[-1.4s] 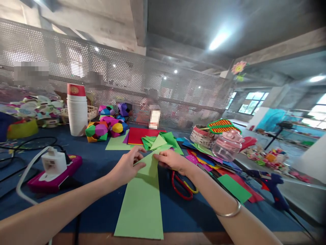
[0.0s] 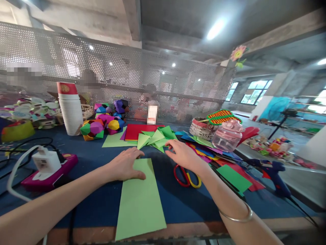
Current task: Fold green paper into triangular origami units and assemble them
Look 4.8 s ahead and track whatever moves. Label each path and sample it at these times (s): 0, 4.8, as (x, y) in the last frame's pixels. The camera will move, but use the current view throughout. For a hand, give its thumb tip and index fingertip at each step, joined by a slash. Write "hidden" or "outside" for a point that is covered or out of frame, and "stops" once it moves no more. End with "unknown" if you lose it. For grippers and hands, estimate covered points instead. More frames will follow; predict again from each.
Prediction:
light green paper sheet: (140, 197) (128, 199)
left hand: (145, 177)/(144, 157) (138, 190)/(130, 205)

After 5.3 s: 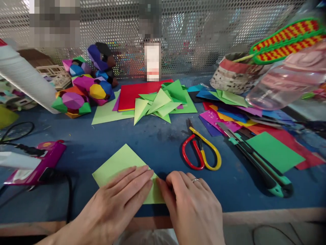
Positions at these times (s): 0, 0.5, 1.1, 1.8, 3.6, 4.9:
light green paper sheet: (127, 177) (129, 179) (133, 179) (135, 179) (129, 181) (128, 181)
left hand: (129, 199)/(153, 185) (133, 202)/(158, 188) (122, 203)/(151, 189) (128, 198)/(155, 187) (126, 222)/(152, 203) (123, 234)/(141, 213)
right hand: (170, 177)/(169, 191) (169, 186)/(175, 181) (176, 192)/(182, 203) (184, 192)/(178, 188) unknown

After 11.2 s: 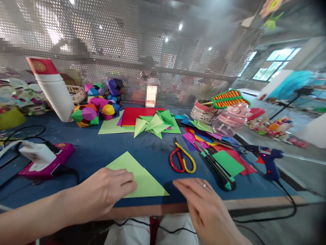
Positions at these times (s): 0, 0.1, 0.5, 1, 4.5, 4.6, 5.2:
light green paper sheet: (133, 178) (133, 178) (133, 179) (128, 177) (126, 179) (129, 179) (134, 180)
red and yellow scissors: (181, 157) (181, 157) (180, 156) (157, 185) (151, 185) (166, 185) (196, 164)
right hand: (189, 193)/(173, 183) (192, 173)/(181, 164) (182, 159)/(181, 145) (148, 175)/(153, 172) (140, 183)/(143, 174) (154, 181)/(157, 175) (190, 164)/(191, 157)

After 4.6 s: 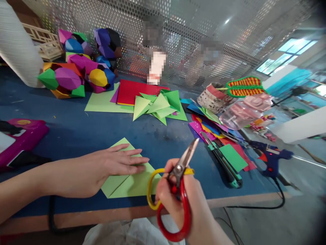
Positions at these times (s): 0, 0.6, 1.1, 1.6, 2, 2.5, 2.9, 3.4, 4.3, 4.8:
light green paper sheet: (127, 175) (135, 177) (127, 175) (134, 179) (158, 142) (149, 128) (149, 132) (153, 132) (161, 136) (158, 146)
red and yellow scissors: (175, 186) (206, 159) (203, 156) stops
left hand: (114, 171)/(149, 172) (123, 167)/(151, 167) (115, 140)/(117, 128) (127, 146)/(127, 131) (126, 101)/(120, 100) (150, 133)/(150, 130) (148, 136)/(148, 137) (146, 133)/(144, 137) (139, 131)/(141, 134) unknown
right hand: (160, 180)/(163, 172) (199, 158)/(199, 151) (145, 180)/(143, 158) (143, 179)/(135, 143) (169, 123)/(175, 111) (161, 130)/(172, 115) (155, 135)/(146, 132) (159, 131)/(152, 133) (170, 129)/(160, 134) (170, 135)/(157, 129)

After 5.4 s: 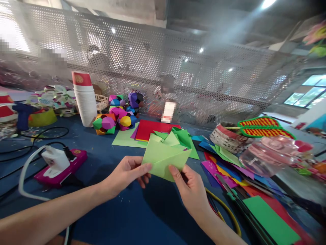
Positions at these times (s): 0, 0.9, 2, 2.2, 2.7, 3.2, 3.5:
light green paper sheet: (164, 159) (158, 158) (153, 192) (154, 193) (154, 193) (152, 194) (149, 192)
red and yellow scissors: (218, 206) (218, 206) (218, 206) (218, 206) (213, 206) (175, 206) (159, 203)
left hand: (154, 164)/(153, 174) (153, 162)/(153, 166) (153, 199)/(156, 195) (153, 200)/(155, 195) (153, 202)/(155, 192) (150, 200)/(160, 189) (145, 195)/(160, 189)
right hand: (170, 165)/(166, 171) (165, 169)/(164, 175) (165, 183)/(164, 184) (177, 181)/(176, 178) (215, 210)/(209, 191) (163, 196)/(167, 188) (149, 200)/(151, 191)

